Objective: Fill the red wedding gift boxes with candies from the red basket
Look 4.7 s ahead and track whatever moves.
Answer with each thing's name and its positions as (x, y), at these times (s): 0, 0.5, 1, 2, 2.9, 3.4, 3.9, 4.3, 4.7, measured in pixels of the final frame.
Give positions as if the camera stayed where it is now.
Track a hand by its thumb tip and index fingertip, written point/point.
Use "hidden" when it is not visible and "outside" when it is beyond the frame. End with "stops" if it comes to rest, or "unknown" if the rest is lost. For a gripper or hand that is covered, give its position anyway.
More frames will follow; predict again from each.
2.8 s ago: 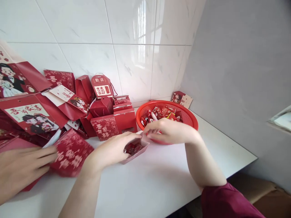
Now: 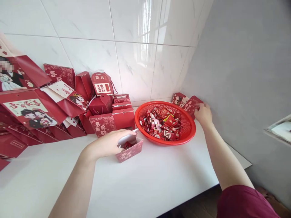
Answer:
open red floral gift box with white flap: (130, 148) (121, 144) (124, 150) (123, 145) (125, 146) (121, 144) stops
long pink candy packet: hidden hidden hidden hidden hidden (145, 125) (124, 137) (120, 143) (121, 136)
left hand: (125, 148)/(138, 138) (120, 145)/(131, 138) (120, 157)/(133, 142) (119, 140)/(128, 135) (120, 145)/(125, 144) (124, 123)/(124, 121) (111, 120)/(114, 128) (107, 122)/(115, 124) (114, 122)/(125, 129)
right hand: (195, 109)/(194, 105) (128, 145)/(128, 151) (133, 170)/(130, 164) unknown

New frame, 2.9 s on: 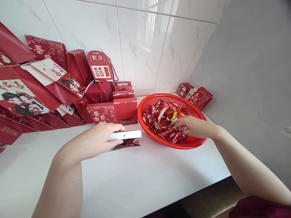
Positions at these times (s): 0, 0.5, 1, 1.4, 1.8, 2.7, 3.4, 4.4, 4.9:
open red floral gift box with white flap: (127, 140) (122, 138) (122, 138) (122, 138) (122, 138) (122, 138) (135, 164) (143, 165) (148, 160)
long pink candy packet: hidden (158, 120) (129, 138) (121, 149) (122, 134) hidden (168, 125) stops
red floral gift box: (102, 113) (102, 113) (102, 113) (102, 113) (102, 113) (102, 113) (102, 113) (92, 140) outside
left hand: (122, 139)/(127, 137) (127, 114)/(127, 112) (111, 110)/(114, 120) (105, 113)/(116, 116) (114, 113)/(129, 122) (100, 110)/(104, 111) (114, 170)/(118, 153) (84, 134)/(89, 129) outside

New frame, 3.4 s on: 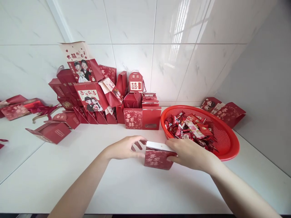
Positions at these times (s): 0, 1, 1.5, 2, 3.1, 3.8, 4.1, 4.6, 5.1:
open red floral gift box with white flap: (159, 157) (165, 160) (169, 158) stops
red floral gift box: (133, 119) (130, 130) (72, 129) hidden (63, 116) stops
bunch of plain red gift boxes: (151, 116) (151, 116) (151, 116) (150, 117) (142, 140) (92, 127) (95, 127) (90, 122) (87, 124)
bunch of red floral gift boxes: (150, 97) (150, 97) (150, 97) (150, 97) (150, 97) (150, 97) (150, 97) (149, 105) (149, 107)
left hand: (145, 154)/(147, 144) (123, 126)/(126, 124) (65, 124)/(61, 120) unknown
right hand: (170, 155)/(172, 152) (171, 150)/(169, 149) (171, 128)/(175, 126) (152, 112)/(150, 106) (144, 129)/(137, 125) (149, 121)/(144, 119) (150, 120)/(147, 118) (151, 111)/(149, 110) (148, 104)/(149, 93)

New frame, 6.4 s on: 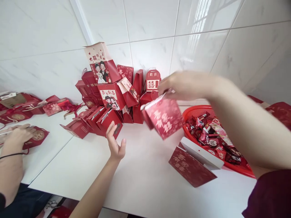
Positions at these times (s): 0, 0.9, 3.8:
bunch of red floral gift boxes: (164, 117) (129, 122) (124, 124)
dark red faceted gift box: (147, 99) (147, 99) (78, 106)
left hand: (124, 138)/(116, 126) (143, 137)/(148, 129) (80, 103)/(65, 96)
right hand: (168, 96)/(167, 99) (181, 129)/(181, 131) (159, 111)/(157, 101)

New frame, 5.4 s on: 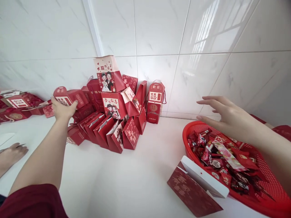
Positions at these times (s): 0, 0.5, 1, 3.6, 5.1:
red box with double happiness label: (69, 99) (76, 99) stops
red box with double happiness label: (156, 94) (156, 94) (155, 93) (66, 123) hidden
red box with gold emblem and rope handles: (154, 113) (154, 113) (154, 113) (154, 111) (68, 111)
left hand: (82, 102)/(51, 99) (90, 102)/(73, 100) (83, 103)/(62, 99) (77, 132)/(64, 130) (82, 119)/(13, 100)
right hand: (199, 117)/(197, 102) (165, 101)/(169, 92) (157, 97)/(165, 86) (155, 108)/(160, 100) (147, 151)/(140, 139)

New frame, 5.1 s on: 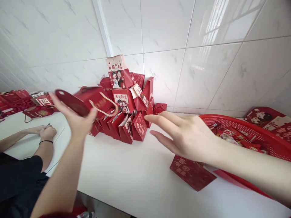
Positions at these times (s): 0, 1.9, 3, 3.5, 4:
open red floral gift box with white flap: (193, 172) (193, 172) (193, 172) (193, 172) (187, 165)
red box with gold emblem and rope handles: (89, 103) (77, 104) stops
small red box with round gold emblem: (160, 109) (160, 111) hidden hidden (80, 137)
left hand: (99, 110)/(53, 94) (95, 125)/(79, 125) unknown
right hand: (154, 130)/(149, 122) (162, 115)/(164, 105) (171, 175)/(155, 143) (214, 169)/(205, 139) (197, 166)/(188, 152)

